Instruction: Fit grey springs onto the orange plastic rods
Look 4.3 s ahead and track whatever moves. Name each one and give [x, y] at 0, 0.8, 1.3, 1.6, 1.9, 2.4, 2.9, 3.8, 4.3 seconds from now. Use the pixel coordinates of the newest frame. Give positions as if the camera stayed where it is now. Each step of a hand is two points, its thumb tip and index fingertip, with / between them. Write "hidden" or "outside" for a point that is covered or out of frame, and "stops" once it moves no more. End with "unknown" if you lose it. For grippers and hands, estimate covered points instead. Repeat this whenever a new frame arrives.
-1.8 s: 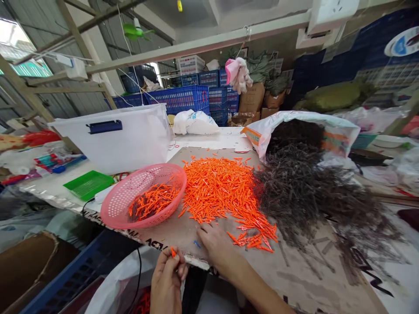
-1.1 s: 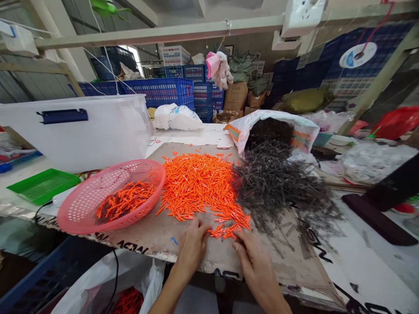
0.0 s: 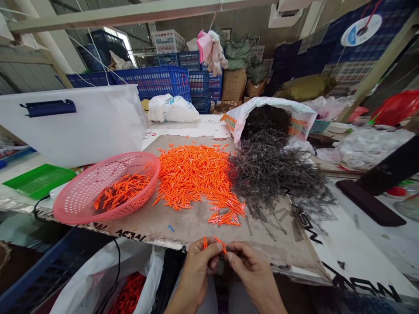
bunch of orange rods with springs: [206, 243] [206, 253] [205, 254] [204, 252] [208, 245] [199, 220] [203, 213] [210, 236] [209, 238]
orange plastic rod: [221, 245] [222, 246] [222, 247] [224, 251] [211, 245] hidden hidden hidden hidden
left hand: [223, 244]/[222, 252] [225, 249]/[227, 253] [223, 249]/[224, 258] [223, 250]/[221, 259] [214, 239]/[214, 246] [210, 218]/[210, 221] [208, 213]/[211, 215] [226, 236]/[225, 239] [226, 236]/[223, 248]
right hand: [227, 252]/[222, 253] [229, 253]/[224, 257] [229, 255]/[223, 256] [226, 247]/[227, 264] [237, 246]/[232, 248] [250, 225]/[247, 227] [248, 231]/[246, 233] [234, 241]/[234, 240] [234, 249]/[231, 247]

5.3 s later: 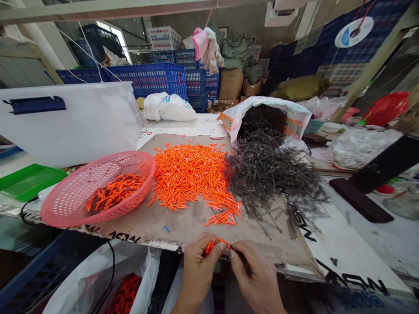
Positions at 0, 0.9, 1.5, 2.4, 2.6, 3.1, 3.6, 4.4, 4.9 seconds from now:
bunch of orange rods with springs: [209, 247] [197, 235] [204, 222] [230, 246] [228, 246] [227, 245] [221, 240] [218, 248] [206, 239]
orange plastic rod: hidden hidden hidden [235, 249] [234, 249] [234, 249] [237, 244] [234, 257] [226, 246]
grey spring: hidden hidden hidden hidden hidden hidden [253, 227] [241, 252] [239, 250]
left hand: [224, 243]/[227, 256] [201, 226]/[199, 229] [206, 221]/[207, 226] [232, 251]/[232, 256] [232, 250]/[231, 256] [231, 251]/[231, 257] [232, 247]/[230, 252] [233, 249]/[235, 256] [229, 245]/[228, 245]
right hand: [233, 252]/[228, 255] [265, 228]/[264, 231] [256, 236]/[254, 241] [256, 225]/[253, 222] [254, 222]/[252, 225] [252, 224]/[249, 223] [251, 230]/[245, 229] [241, 251]/[235, 254] [240, 253]/[233, 249]

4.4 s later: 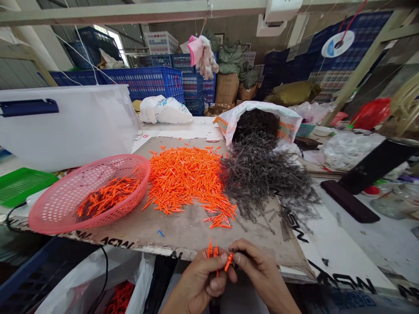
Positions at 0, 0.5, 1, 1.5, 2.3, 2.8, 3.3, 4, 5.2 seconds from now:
bunch of orange rods with springs: [212, 252] [200, 244] [202, 250] [203, 251] [202, 246] hidden hidden hidden hidden
orange plastic rod: [228, 262] [220, 250] [221, 247] [222, 248] [211, 248] hidden hidden hidden hidden
orange plastic rod: hidden hidden hidden hidden hidden hidden hidden [213, 230] [223, 249]
left hand: [227, 253]/[229, 260] [223, 249]/[222, 250] [223, 250]/[221, 250] [225, 250]/[222, 251] [215, 246]/[214, 248] [119, 191]/[99, 177] [218, 222]/[221, 225] [214, 236]/[215, 227] [228, 251]/[229, 252]
right hand: [234, 255]/[229, 259] [234, 257]/[227, 253] [230, 259]/[227, 261] [232, 262]/[225, 261] [236, 236]/[231, 233] [244, 228]/[244, 234] [240, 231]/[239, 235] [236, 240]/[233, 240] [228, 246]/[227, 247]

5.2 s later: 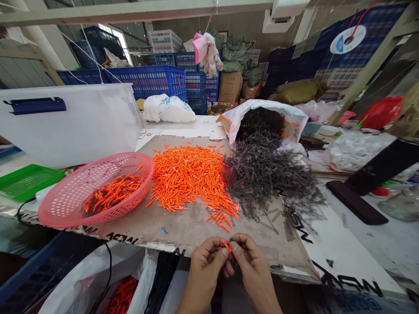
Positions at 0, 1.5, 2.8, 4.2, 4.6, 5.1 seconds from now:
orange plastic rod: [227, 246] [225, 248] [224, 255] stops
left hand: [232, 248]/[232, 249] [229, 250]/[227, 254] [225, 252]/[224, 259] [222, 257]/[222, 263] [223, 257]/[222, 263] [224, 257]/[223, 260]
right hand: [232, 243]/[230, 244] [234, 257]/[226, 258] [228, 253]/[226, 269] [226, 266]/[223, 274] [226, 264]/[222, 277] [227, 264]/[227, 276]

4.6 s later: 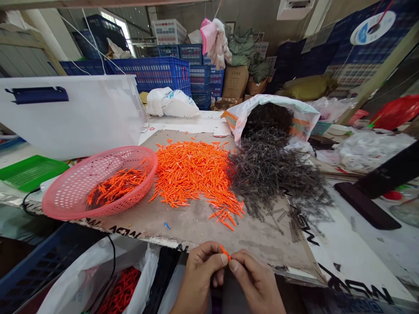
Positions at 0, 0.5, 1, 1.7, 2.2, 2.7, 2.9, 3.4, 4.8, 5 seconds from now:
orange plastic rod: [225, 253] [226, 253] [227, 255] [225, 260] [202, 224] [210, 230] [213, 232] [217, 242] [211, 247] [211, 248]
orange plastic rod: hidden hidden hidden hidden hidden [227, 228] [226, 231] [234, 239] [223, 246] [225, 248]
grey spring: hidden hidden hidden hidden hidden hidden [241, 233] hidden [231, 251] [232, 253]
left hand: [228, 256]/[227, 262] [229, 256]/[228, 259] [231, 259]/[227, 262] [225, 259]/[225, 264] [211, 229]/[211, 226] [221, 229]/[226, 232] [223, 235]/[227, 239] [235, 244]/[230, 246] [231, 255]/[225, 249] [232, 254]/[227, 254]
right hand: [231, 263]/[226, 275] [232, 263]/[230, 274] [233, 265]/[231, 276] [233, 259]/[229, 276] [240, 216]/[238, 222] [250, 228]/[247, 235] [249, 237]/[246, 235] [235, 247]/[232, 250] [235, 258]/[231, 258] [235, 259]/[230, 262]

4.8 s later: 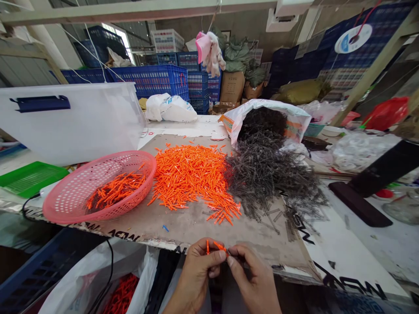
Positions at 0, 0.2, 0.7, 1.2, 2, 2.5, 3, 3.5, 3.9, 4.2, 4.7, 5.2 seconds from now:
orange plastic rod: [208, 247] [208, 248] [209, 252] [207, 255] [207, 252] [208, 250] [208, 250] [208, 251] [208, 256] [208, 255] [208, 259] [209, 260]
orange plastic rod: [219, 246] [221, 248] [222, 250] [222, 252] [223, 252] [224, 257] [223, 255] [222, 257] [222, 254] [223, 256] [223, 255] [224, 259]
grey spring: [227, 251] [228, 253] [230, 255] [228, 257] [228, 257] [226, 259] [227, 259] [225, 259] [227, 259] [228, 261] [229, 260] [231, 264]
left hand: [227, 254]/[221, 250] [228, 254]/[223, 254] [227, 255]/[224, 258] [226, 256]/[224, 267] [226, 256]/[222, 264] [225, 257]/[220, 264] [226, 256]/[223, 265] [225, 257]/[223, 263] [226, 259]/[226, 269] [226, 259]/[223, 269] [225, 260]/[225, 271] [227, 263]/[229, 276]
right hand: [230, 257]/[227, 258] [231, 258]/[227, 262] [233, 261]/[227, 262] [232, 261]/[227, 267] [231, 259]/[228, 266] [229, 259]/[228, 270] [231, 259]/[229, 272] [229, 267]/[225, 271] [230, 260]/[227, 274] [231, 263]/[226, 274] [233, 270]/[226, 266] [234, 268]/[230, 275]

